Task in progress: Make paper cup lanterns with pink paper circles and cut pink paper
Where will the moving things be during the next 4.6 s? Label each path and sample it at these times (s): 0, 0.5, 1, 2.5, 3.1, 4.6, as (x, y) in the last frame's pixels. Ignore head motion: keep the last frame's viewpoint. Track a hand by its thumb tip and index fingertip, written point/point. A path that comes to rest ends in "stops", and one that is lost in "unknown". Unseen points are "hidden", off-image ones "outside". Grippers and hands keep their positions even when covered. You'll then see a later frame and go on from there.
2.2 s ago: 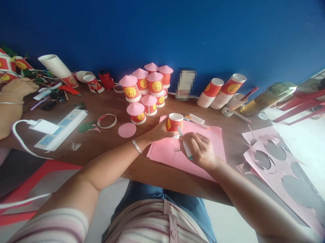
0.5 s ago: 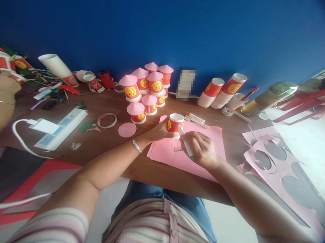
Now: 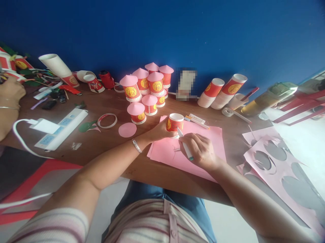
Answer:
white craft knife with green end: (186, 146) (185, 147) (190, 146) (190, 132) stops
left hand: (179, 135)/(179, 128) (179, 135)/(179, 128) (181, 135)/(180, 128) (172, 116)/(179, 120) (177, 115)/(177, 121) (178, 125)/(180, 123)
right hand: (182, 141)/(180, 142) (183, 142)/(180, 143) (185, 141)/(181, 141) (185, 134)/(183, 137) stops

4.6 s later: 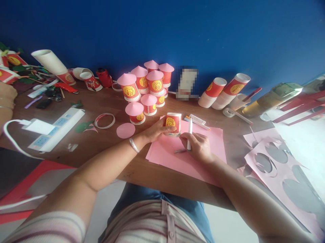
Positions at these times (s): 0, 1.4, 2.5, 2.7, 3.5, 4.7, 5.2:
white craft knife with green end: (190, 134) (194, 143) (191, 146) (191, 146) (189, 146) (188, 149) (188, 148)
left hand: (178, 127)/(180, 124) (181, 133)/(180, 124) stops
right hand: (186, 138)/(181, 139) (188, 139)/(183, 132) (186, 142)/(183, 141) (186, 142)/(183, 141) (186, 142)/(182, 141) (184, 144)/(181, 143) (184, 144)/(181, 143)

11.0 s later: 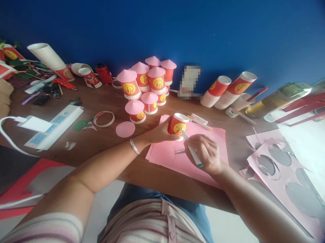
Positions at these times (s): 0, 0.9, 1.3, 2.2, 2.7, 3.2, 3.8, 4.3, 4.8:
white craft knife with green end: (192, 149) (195, 147) (196, 131) (196, 136) (194, 146) (190, 152) (190, 151) (193, 148) (194, 148)
left hand: (184, 138)/(183, 124) (181, 133)/(181, 122) (177, 127)/(182, 117) (182, 131)/(187, 119) (184, 136)/(184, 126) (184, 140)/(183, 123) (184, 140)/(183, 123) (184, 140)/(183, 124) (185, 141)/(185, 125)
right hand: (187, 145)/(184, 145) (189, 145)/(183, 143) (191, 132)/(188, 129) (191, 135)/(188, 135) (186, 142)/(182, 134) (184, 147)/(183, 146) (184, 146)/(182, 145) (188, 143)/(185, 143) (190, 143)/(186, 140)

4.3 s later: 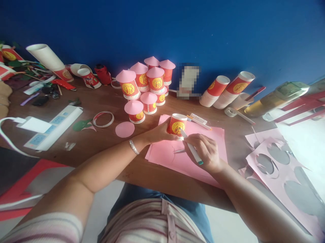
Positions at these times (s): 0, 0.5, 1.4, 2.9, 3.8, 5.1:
left hand: (183, 139)/(182, 124) (184, 140)/(184, 125) (184, 142)/(183, 130) (182, 138)/(182, 124) stops

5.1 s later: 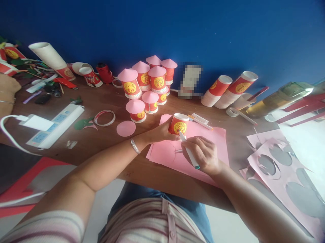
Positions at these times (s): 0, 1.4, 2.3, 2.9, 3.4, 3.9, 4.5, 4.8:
white craft knife with green end: (189, 151) (189, 155) (190, 149) (189, 154) (194, 144) (196, 135) (192, 139) (194, 136)
left hand: (185, 140)/(184, 126) (182, 136)/(182, 122) (186, 139)/(185, 123) (183, 137)/(183, 122) (181, 134)/(184, 126) (180, 132)/(188, 122) (184, 136)/(187, 126) (183, 132)/(188, 122)
right hand: (186, 145)/(181, 146) (184, 147)/(181, 149) (185, 144)/(183, 143) (185, 147)/(181, 148) (189, 143)/(183, 139) (191, 135)/(187, 131) (192, 138)/(182, 133) (193, 135)/(185, 132)

